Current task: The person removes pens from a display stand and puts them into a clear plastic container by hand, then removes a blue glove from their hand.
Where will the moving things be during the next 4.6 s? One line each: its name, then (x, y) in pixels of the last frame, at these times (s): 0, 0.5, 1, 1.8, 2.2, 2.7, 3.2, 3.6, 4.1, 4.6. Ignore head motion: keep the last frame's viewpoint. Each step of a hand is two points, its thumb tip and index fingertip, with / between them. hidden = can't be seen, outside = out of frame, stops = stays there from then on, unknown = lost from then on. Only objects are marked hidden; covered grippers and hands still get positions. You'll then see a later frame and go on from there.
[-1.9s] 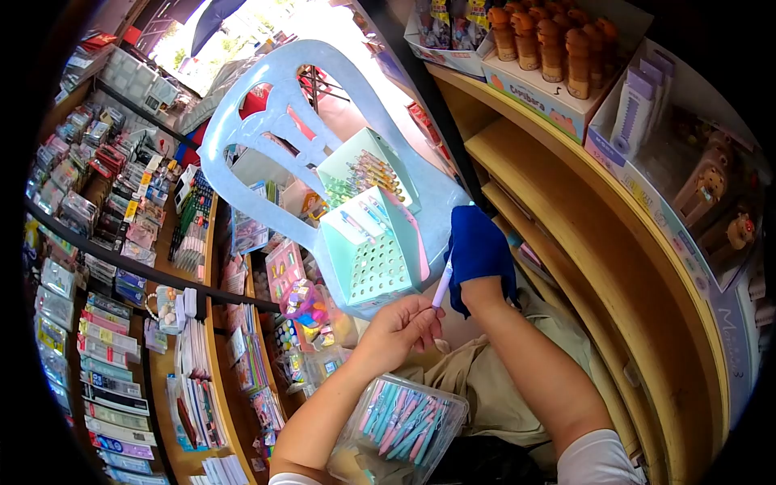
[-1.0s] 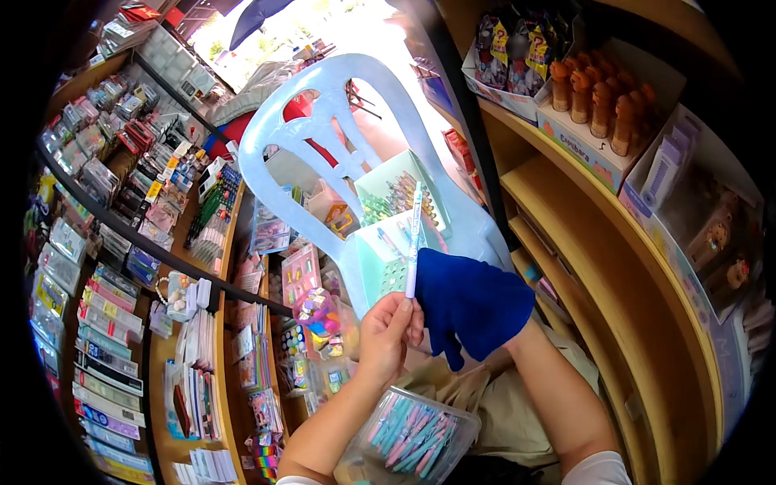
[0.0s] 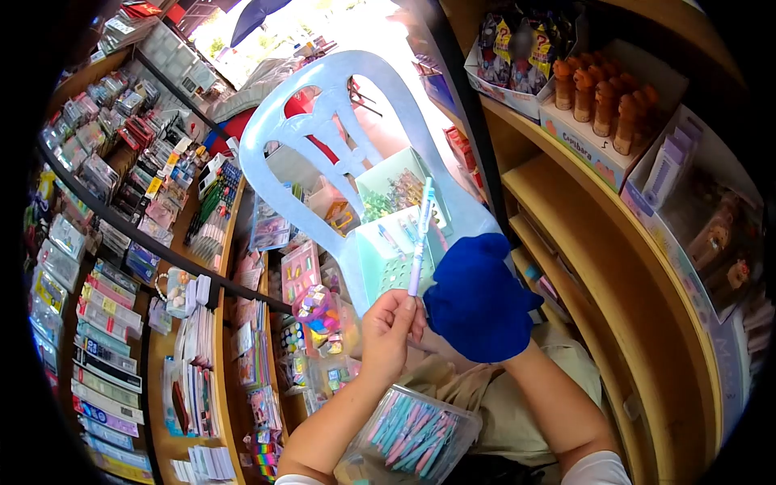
lilac and light blue pen: (422, 238) (414, 236) (443, 244) (405, 294) (394, 292) (398, 287) (400, 293) (397, 288) (408, 292) (406, 300)
dark blue glove: (480, 301) (479, 291) (477, 317) (473, 332) (461, 341) (468, 331) (466, 340) (465, 335) (463, 351) (460, 349)
left hand: (410, 298)/(419, 306) (405, 297)/(413, 305) (427, 302)/(432, 306) (412, 296)/(415, 303) (400, 297)/(411, 298) (417, 306)/(418, 310) stops
right hand: (447, 300)/(451, 296) (453, 281)/(454, 274) (436, 316)/(436, 309) (440, 339)/(444, 335) (425, 351)/(431, 350) (425, 339)/(435, 337) (425, 340)/(431, 340) (424, 335)/(427, 326) (425, 338)/(422, 332) (420, 353)/(422, 349)

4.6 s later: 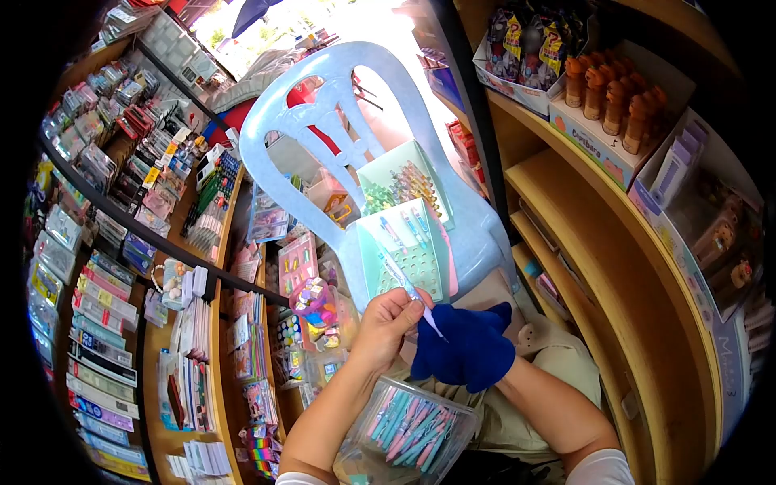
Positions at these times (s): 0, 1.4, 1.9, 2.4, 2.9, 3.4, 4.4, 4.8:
lilac and light blue pen: (412, 295) (409, 302) (409, 300) (414, 304) (395, 298) (399, 290) (410, 300) (410, 294)
dark blue glove: (464, 344) (459, 346) (463, 342) (476, 339) (484, 323) (476, 321) (497, 315) (491, 322)
left hand: (423, 301)/(428, 305) (415, 297)/(419, 306) (420, 295)/(423, 300) (429, 310)/(428, 309) (404, 297)/(407, 298) (415, 293)/(415, 290) (419, 302)/(423, 300) (422, 297)/(425, 296)
right hand: (424, 349)/(426, 344) (421, 349)/(425, 343) (423, 337)/(422, 325) (434, 340)/(440, 333) (451, 323)/(454, 316) (439, 320)/(434, 314) (461, 317)/(467, 308) (459, 322)/(454, 316)

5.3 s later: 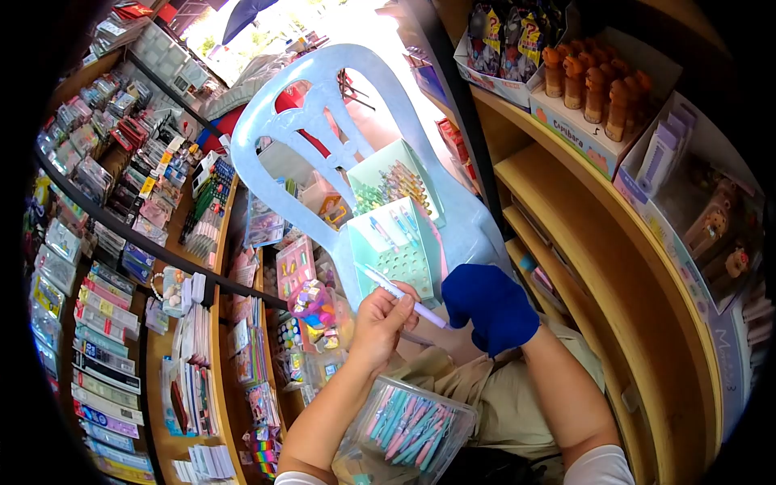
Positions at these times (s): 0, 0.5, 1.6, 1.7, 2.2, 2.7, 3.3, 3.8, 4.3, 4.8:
dark blue glove: (490, 308) (472, 320) (481, 322) (478, 323) (471, 327) (481, 316) (485, 318) (476, 322) (472, 322) (471, 326)
right hand: (461, 318)/(459, 306) (443, 323)/(436, 318) (445, 316)/(444, 306) (446, 324)/(441, 318) (440, 323)/(442, 310) (449, 314)/(440, 308) (456, 324)/(449, 313) (436, 329)/(430, 318) (432, 330)/(432, 317) (442, 333)/(437, 324)

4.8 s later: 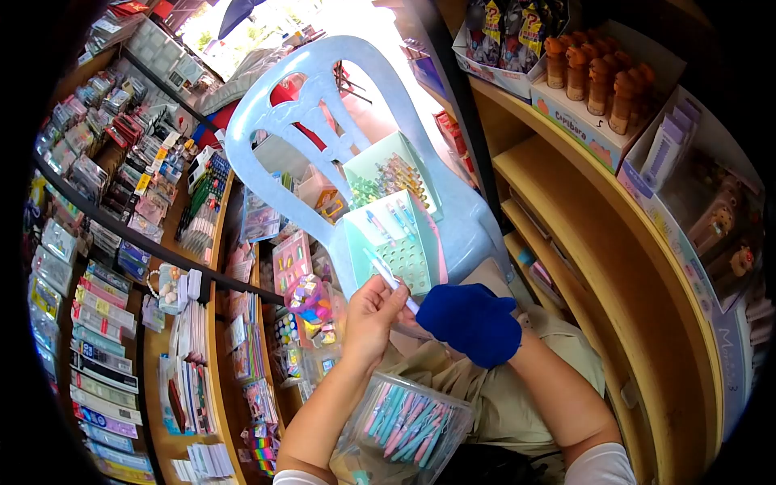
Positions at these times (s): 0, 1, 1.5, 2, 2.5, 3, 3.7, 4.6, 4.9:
lilac and light blue pen: (400, 290) (406, 290) (406, 298) (413, 318) (369, 320) (385, 306) (398, 292) (403, 288) (409, 293)
dark blue glove: (470, 323) (466, 326) (470, 327) (472, 345) (449, 363) (452, 343) (458, 333) (459, 336) (463, 341)
left hand: (403, 288)/(407, 287) (411, 289)/(417, 292) (404, 289)/(412, 287) (411, 307)/(418, 306) (373, 322)/(378, 319) (391, 309)/(396, 308) (406, 295)/(412, 292) (415, 293)/(421, 292) (412, 295)/(420, 291)
right hand: (441, 330)/(436, 320) (430, 333)/(425, 321) (441, 339)/(432, 321) (428, 335)/(426, 331) (396, 356)/(398, 350) (407, 337)/(409, 328) (421, 334)/(425, 321) (425, 328)/(419, 322) (418, 332)/(422, 330)

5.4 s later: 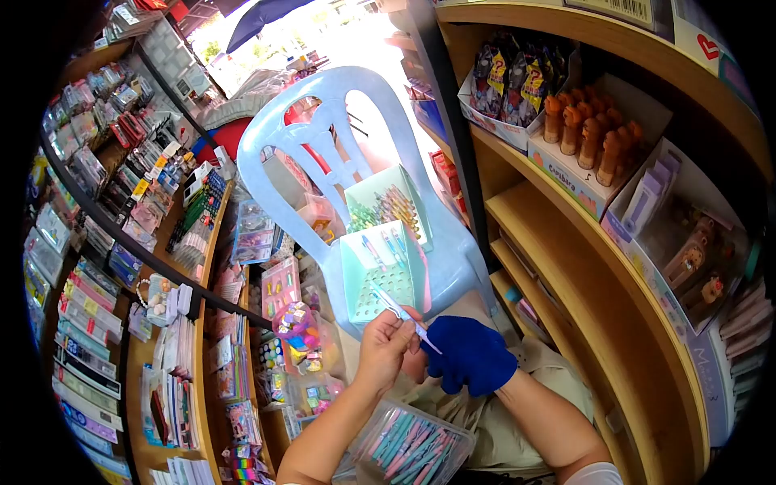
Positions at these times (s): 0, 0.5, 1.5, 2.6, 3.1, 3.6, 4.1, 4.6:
lilac and light blue pen: (409, 320) (404, 321) (424, 328) (440, 286) stops
dark blue glove: (469, 354) (478, 343) (475, 340) (487, 327) (474, 336) stops
left hand: (411, 321)/(418, 316) (400, 315)/(405, 315) (419, 323)/(426, 332) (438, 333)/(444, 338) stops
right hand: (433, 350)/(431, 353) (446, 341)/(452, 340) (449, 343)/(450, 330) (452, 322)/(451, 312) (445, 331)/(438, 321) (445, 337)/(441, 323) (445, 337)/(440, 326) (446, 333)/(450, 324)

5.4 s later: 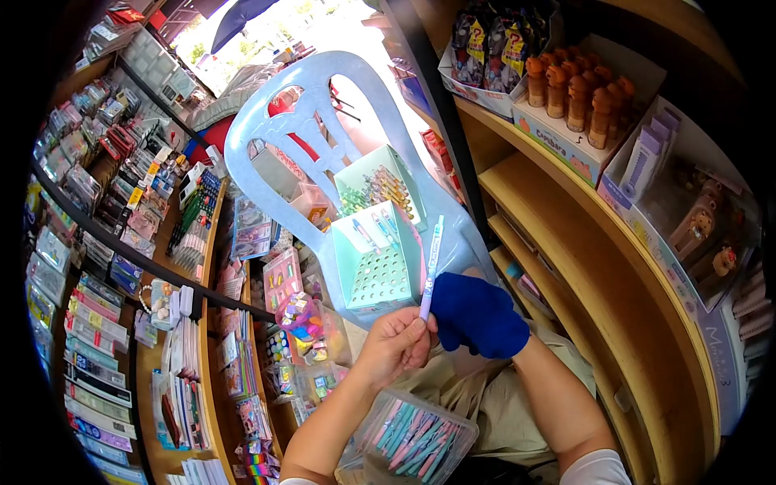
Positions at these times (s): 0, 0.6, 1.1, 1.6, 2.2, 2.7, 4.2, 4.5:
lilac and light blue pen: (432, 269) (433, 271) (434, 270) (430, 267) (432, 268) (427, 269) (430, 273) (450, 281)
dark blue glove: (478, 315) (476, 318) (468, 319) (473, 316) (472, 318) (473, 317) (476, 301) (484, 296)
left hand: (420, 319)/(432, 327) (418, 317)/(431, 328) (422, 315)/(432, 324) (418, 314)/(430, 326) (420, 314)/(429, 327) (414, 315)/(426, 327) (407, 310)/(419, 326) (433, 322)/(440, 337)
right hand: (444, 317)/(441, 313) (442, 332)/(437, 321) (438, 319)/(432, 310) (444, 318)/(439, 313) (440, 311)/(433, 306) (440, 314)/(435, 313) (440, 297)/(445, 283) (451, 272)/(451, 279)

